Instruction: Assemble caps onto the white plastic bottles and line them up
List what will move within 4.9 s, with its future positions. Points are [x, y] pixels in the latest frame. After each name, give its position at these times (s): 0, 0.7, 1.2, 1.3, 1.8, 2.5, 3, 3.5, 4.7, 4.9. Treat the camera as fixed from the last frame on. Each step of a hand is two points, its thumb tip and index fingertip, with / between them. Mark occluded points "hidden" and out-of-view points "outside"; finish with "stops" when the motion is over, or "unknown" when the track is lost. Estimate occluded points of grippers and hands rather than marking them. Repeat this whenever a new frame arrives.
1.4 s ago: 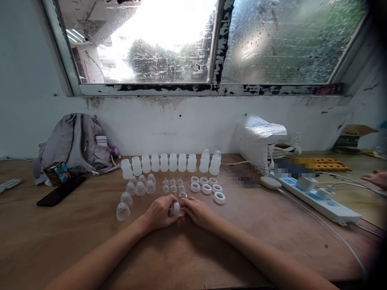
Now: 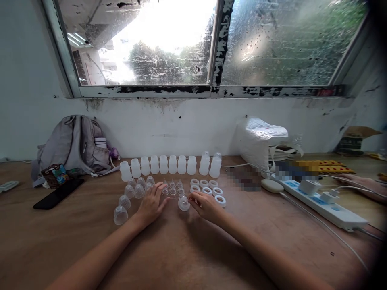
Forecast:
white screw ring with clear nipple: [184, 204] [191, 204] [191, 204] [191, 202] [179, 202] [172, 195] [175, 200] stops
white plastic bottle: [192, 165] [192, 165] [190, 166] [190, 166] [193, 194] [187, 196] [190, 201] [190, 203] stops
left hand: [168, 198]/[167, 185] [169, 200]/[170, 190] [190, 205]/[191, 195] [195, 205]/[195, 197] [179, 196]/[178, 193] [168, 191]/[166, 198] [173, 195]/[171, 199] stops
right hand: [190, 200]/[188, 202] [191, 197]/[192, 192] [192, 163]/[191, 158] [193, 163]/[191, 160] [200, 187]/[200, 187] [187, 205]/[184, 188] [195, 205]/[186, 191] [189, 210]/[189, 200] [192, 211]/[188, 197] [189, 211]/[190, 202]

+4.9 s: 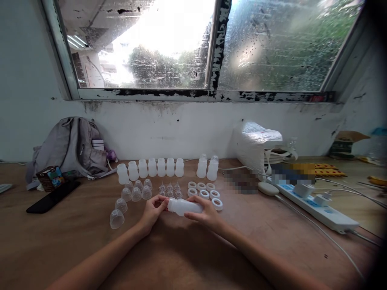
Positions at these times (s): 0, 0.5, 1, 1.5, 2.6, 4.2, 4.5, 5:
white screw ring with clear nipple: [171, 205] [172, 200] [174, 209] [170, 206] [169, 210] [168, 208] [172, 191] [180, 183]
white plastic bottle: [187, 208] [188, 206] [192, 215] [185, 210] [183, 212] [182, 215] [184, 202] [194, 191]
clear dome cap: [146, 193] [146, 193] [146, 193] [146, 193] [146, 193] [146, 193] [152, 194] [161, 194]
left hand: [170, 200]/[170, 202] [167, 197]/[168, 194] [170, 216]/[177, 213] [170, 200]/[172, 201] [171, 203]/[173, 206] [167, 198]/[169, 206] [158, 192]/[158, 182] [158, 192]/[159, 189]
right hand: [186, 214]/[187, 205] [188, 201]/[187, 202] [190, 202]/[184, 216] [185, 216]/[182, 203] [184, 218]/[181, 205] [182, 205]/[177, 216] [187, 200]/[182, 200] [201, 189]/[197, 190]

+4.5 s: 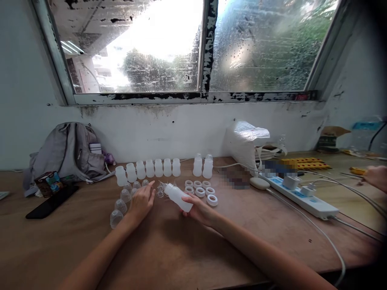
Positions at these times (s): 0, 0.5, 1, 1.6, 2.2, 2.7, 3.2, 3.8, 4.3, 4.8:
white screw ring with clear nipple: [169, 189] [176, 181] [172, 197] [170, 204] [169, 206] [174, 200] [176, 200] [186, 176] [185, 163] [189, 161]
white plastic bottle: [181, 199] [190, 189] [187, 197] [186, 204] [186, 208] [176, 214] [176, 215] [185, 188] [185, 171] [188, 169]
clear dome cap: [150, 193] [158, 193] [163, 197] [164, 205] [163, 206] [173, 195] [176, 195] [186, 170] [185, 159] [189, 157]
left hand: [155, 191]/[156, 182] [156, 191]/[156, 189] [161, 195]/[161, 192] [171, 211]/[168, 199] [172, 213]/[166, 199] [172, 208]/[168, 196] [174, 213]/[174, 201] [170, 210]/[171, 199] [172, 211]/[174, 203] [173, 215]/[177, 209]
right hand: [183, 197]/[178, 197] [195, 186]/[193, 187] [192, 194]/[191, 192] [191, 200]/[191, 197] [192, 202]/[191, 201] [173, 229]/[174, 207] [178, 207]/[178, 189] [186, 163]/[187, 164] [185, 155]/[184, 155] [185, 157]/[186, 154]

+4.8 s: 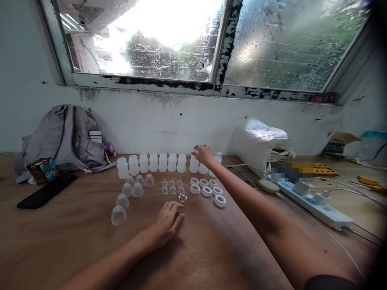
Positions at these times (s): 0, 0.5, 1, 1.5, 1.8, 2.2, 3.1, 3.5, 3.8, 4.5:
white screw ring: [195, 188] [195, 188] [195, 188] [195, 193] [193, 192] [185, 189] [181, 202] [180, 203] [182, 203] [172, 200]
left hand: [183, 215]/[186, 209] [182, 209]/[184, 203] [189, 209]/[189, 202] [187, 212]/[187, 207] [187, 210]/[186, 207] [176, 197]/[177, 197] [183, 209]/[182, 196] [186, 210]/[183, 200] [187, 209]/[184, 199] [177, 205]/[174, 198]
right hand: [194, 152]/[195, 149] [196, 151]/[196, 149] [194, 189]/[195, 184] [193, 194]/[193, 191] [194, 195]/[190, 193] [187, 196]/[184, 189] [181, 199]/[184, 199] [183, 197]/[184, 200] [187, 196]/[193, 208] [183, 195]/[192, 203]

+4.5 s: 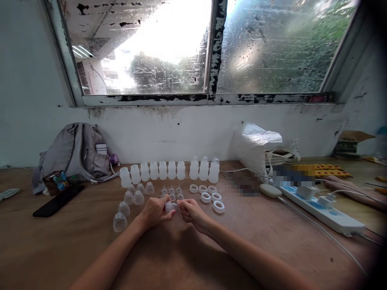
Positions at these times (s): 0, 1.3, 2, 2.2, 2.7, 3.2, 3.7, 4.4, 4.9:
white screw ring: [169, 207] [175, 212] [178, 216] [177, 215] [174, 216] [170, 199] [167, 198] [171, 198] [173, 198]
clear silicone nipple: [174, 206] [177, 209] [179, 212] [178, 210] [176, 212] [168, 199] [163, 198] [166, 198] [169, 197]
white plastic bottle: [181, 171] [181, 171] [181, 171] [181, 171] [185, 180] [184, 199] [184, 202] [186, 201] [188, 205]
left hand: [173, 211]/[170, 205] [180, 220]/[178, 208] [178, 214]/[174, 209] [180, 216]/[178, 207] [178, 212]/[178, 210] [168, 195]/[170, 196] [164, 191]/[165, 195] [167, 194]/[168, 196] [169, 196]/[170, 192]
right hand: [178, 201]/[186, 209] [178, 207]/[188, 216] [185, 191]/[186, 193] [185, 174]/[183, 166] [188, 174]/[188, 173] [181, 208]/[185, 190] [187, 208]/[185, 195] [187, 205]/[187, 199] [191, 195]/[187, 205]

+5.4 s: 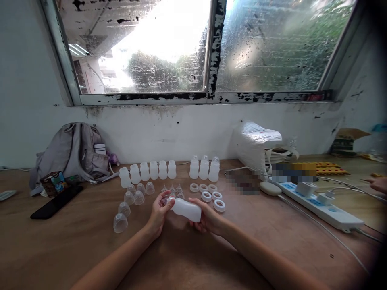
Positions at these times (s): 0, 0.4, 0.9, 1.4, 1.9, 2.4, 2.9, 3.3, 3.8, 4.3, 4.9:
white screw ring: [172, 204] [166, 208] [167, 201] [167, 208] [170, 206] [179, 181] [177, 186] [181, 199] [178, 203] [172, 208] [171, 224]
clear silicone nipple: [167, 201] [159, 202] [162, 196] [161, 202] [162, 198] [175, 175] [171, 183] [175, 199] [171, 204] [166, 208] [162, 224]
white plastic bottle: [187, 210] [179, 219] [180, 216] [180, 222] [185, 218] [190, 194] [192, 194] [195, 198] [193, 203] [190, 206] [191, 222]
clear dome cap: [120, 223] [120, 223] [120, 223] [120, 223] [120, 223] [120, 222] [148, 204] [166, 201] [167, 203] [166, 207] [162, 223]
left hand: [173, 199]/[169, 191] [171, 196]/[172, 197] [167, 195]/[169, 195] [171, 200]/[171, 202] [174, 194]/[171, 195] [128, 218]/[130, 210] [148, 207]/[142, 202] [160, 191]/[168, 201] [164, 196]/[164, 204] [167, 202]/[167, 207] [165, 216]/[165, 220]
right hand: [190, 198]/[185, 213] [179, 231]/[176, 210] [180, 219]/[177, 215] [182, 212]/[174, 226] [188, 204]/[180, 223] [193, 195]/[189, 191] [198, 189]/[196, 191] [200, 190]/[199, 194] [196, 195]/[197, 198] [195, 200]/[195, 201] [196, 221]/[195, 214]

